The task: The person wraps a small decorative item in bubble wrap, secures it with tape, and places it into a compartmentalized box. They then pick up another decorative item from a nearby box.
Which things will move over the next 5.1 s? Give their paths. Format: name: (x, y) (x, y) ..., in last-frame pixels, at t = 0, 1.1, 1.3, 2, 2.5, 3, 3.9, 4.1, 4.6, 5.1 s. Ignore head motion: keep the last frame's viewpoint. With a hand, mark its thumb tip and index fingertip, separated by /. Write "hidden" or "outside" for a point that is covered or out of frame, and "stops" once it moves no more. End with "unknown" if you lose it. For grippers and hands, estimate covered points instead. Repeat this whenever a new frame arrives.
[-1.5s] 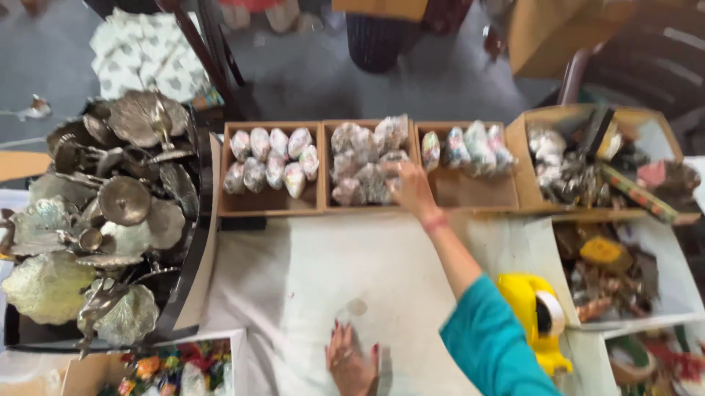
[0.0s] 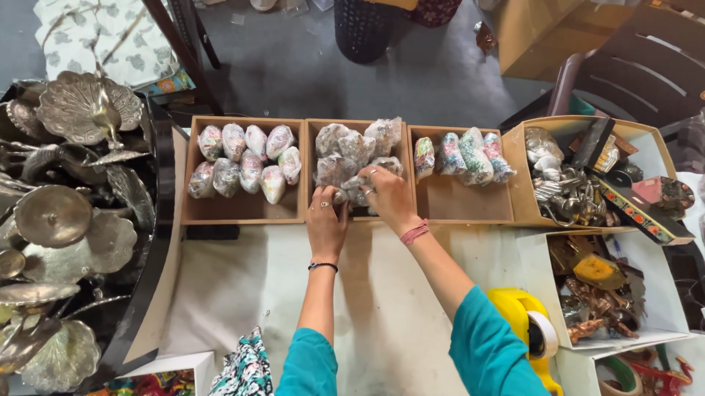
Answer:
bubble-wrapped grey ornament: (355, 191) (353, 197) (350, 196) (353, 196) (351, 194) (350, 192) (372, 200) stops
left hand: (346, 203)/(333, 190) (347, 206)/(335, 189) (347, 205)/(331, 185) (345, 207)/(329, 185) (345, 203)/(328, 188) (345, 203)/(333, 187) (343, 211)/(330, 185) (350, 237)/(327, 210) (374, 380)/(360, 350) outside
right hand: (361, 189)/(361, 178) (363, 199)/(361, 188) (364, 197)/(359, 185) (358, 199)/(358, 187) (360, 195)/(361, 186) (359, 192)/(359, 181) (376, 207)/(376, 182) (376, 231)/(386, 200) outside/(414, 380) outside

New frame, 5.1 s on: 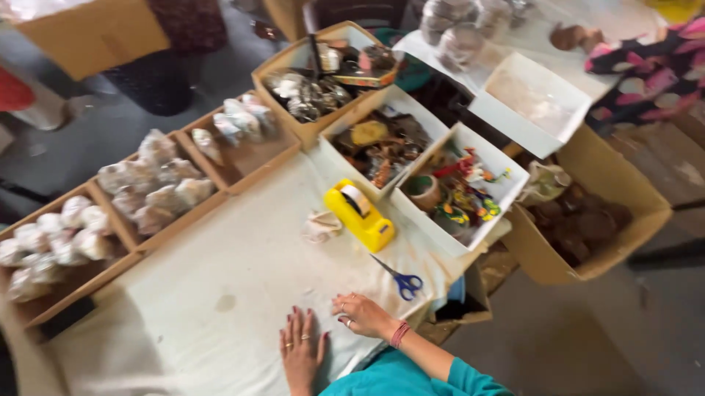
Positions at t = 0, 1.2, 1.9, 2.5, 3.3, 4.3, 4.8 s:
copper figurine: (382, 174) (382, 174) (383, 159) (366, 150) (367, 150) (380, 147) (369, 152)
left hand: (326, 336)/(309, 312) (327, 338)/(310, 320) (329, 341)/(315, 322) (301, 340)/(300, 335) (296, 343)/(292, 338) (290, 340)/(287, 336) (288, 331)/(285, 328)
right hand: (342, 317)/(337, 311) (384, 177)/(373, 160) (381, 160)/(386, 152) (363, 154)/(364, 148) (358, 155)/(362, 147) (382, 144)/(387, 129) (379, 159)/(384, 148)

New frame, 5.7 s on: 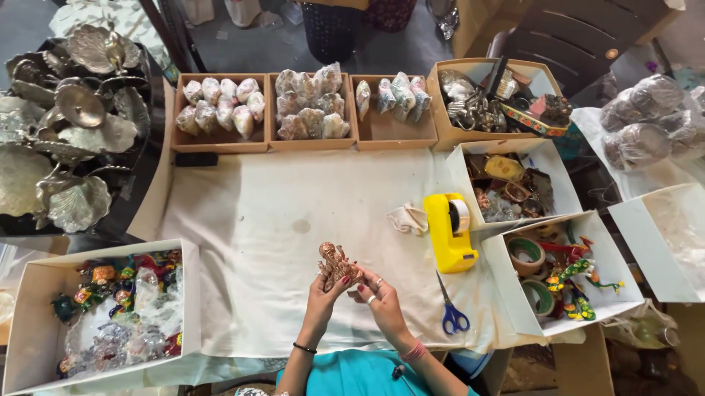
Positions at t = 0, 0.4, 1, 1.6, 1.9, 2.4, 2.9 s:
copper figurine: (335, 265) (333, 265) (453, 220) (505, 202) (508, 201) (486, 205) (486, 205)
left hand: (345, 279)/(345, 265) (344, 278)/(345, 264) (351, 284)/(355, 262) (347, 281)/(352, 270) (345, 281)/(350, 271) (340, 284)/(345, 276) (337, 285)/(341, 279)
right hand: (360, 286)/(355, 268) (358, 305)/(359, 281) (447, 231)/(448, 231) (505, 198)/(512, 206) (508, 199)/(522, 198) (495, 185)/(508, 185) (485, 174)/(515, 160)

